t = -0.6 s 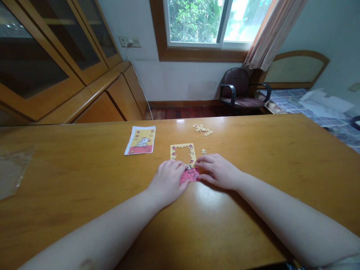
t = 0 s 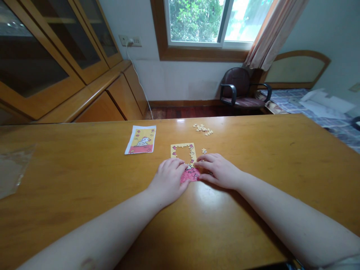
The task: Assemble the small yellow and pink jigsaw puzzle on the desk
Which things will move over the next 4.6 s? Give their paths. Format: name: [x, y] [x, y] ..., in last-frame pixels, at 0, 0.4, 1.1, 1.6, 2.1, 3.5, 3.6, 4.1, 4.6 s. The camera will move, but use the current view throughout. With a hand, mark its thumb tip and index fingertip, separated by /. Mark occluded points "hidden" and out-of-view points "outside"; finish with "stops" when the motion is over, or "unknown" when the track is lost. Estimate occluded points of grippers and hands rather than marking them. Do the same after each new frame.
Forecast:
small white jigsaw piece: hidden hidden hidden hidden [209, 159] [209, 159] [209, 159] [212, 163] [209, 171]
right hand: [199, 177]/[194, 167] [198, 181]/[193, 167] [199, 178]/[194, 164] [198, 182]/[193, 164] [204, 166]/[200, 157] [215, 155]/[211, 155] [213, 158]/[210, 156] [212, 165]/[213, 163] [209, 173]/[210, 170]

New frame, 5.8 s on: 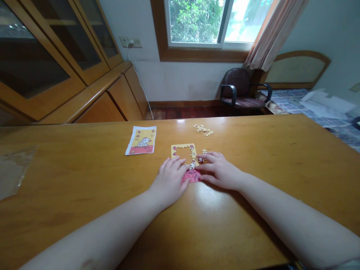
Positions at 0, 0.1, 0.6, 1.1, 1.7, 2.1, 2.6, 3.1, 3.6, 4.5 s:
left hand: [187, 178]/[189, 169] [187, 178]/[189, 169] [187, 178]/[187, 165] [187, 178]/[187, 164] [187, 178]/[187, 164] [188, 178]/[188, 164] [187, 177]/[189, 164] [186, 177]/[189, 164] [187, 176]/[184, 158] [186, 176]/[185, 159]
right hand: [201, 178]/[195, 171] [200, 179]/[195, 169] [198, 181]/[193, 167] [197, 181]/[193, 166] [197, 181]/[193, 165] [195, 181]/[192, 160] [205, 158]/[204, 155] [203, 163]/[199, 158] [212, 158]/[206, 156] [214, 183]/[214, 183]

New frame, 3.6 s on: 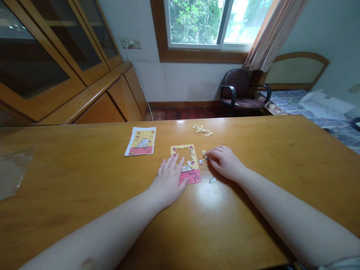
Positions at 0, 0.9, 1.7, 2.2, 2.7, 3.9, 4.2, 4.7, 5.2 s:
small white jigsaw piece: [212, 180] [210, 183] [210, 177] [206, 176] [194, 172] [191, 170] [187, 169] [186, 167] [186, 166]
left hand: [186, 177]/[183, 159] [186, 177]/[185, 160] [185, 175]/[185, 160] [185, 175]/[185, 161] [185, 174]/[187, 166] [189, 182]/[193, 176] [187, 179]/[189, 173] [184, 176]/[187, 171] [184, 175]/[186, 169]
right hand: [211, 159]/[206, 157] [214, 184]/[213, 184] [211, 180]/[210, 176] [208, 178]/[208, 178] [198, 174]/[196, 172] [199, 177]/[198, 173] stops

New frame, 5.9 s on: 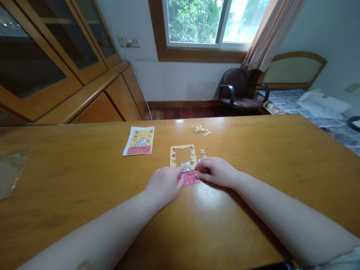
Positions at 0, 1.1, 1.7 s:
right hand: [198, 177]/[197, 172] [202, 164]/[202, 162] [205, 156]/[204, 155]

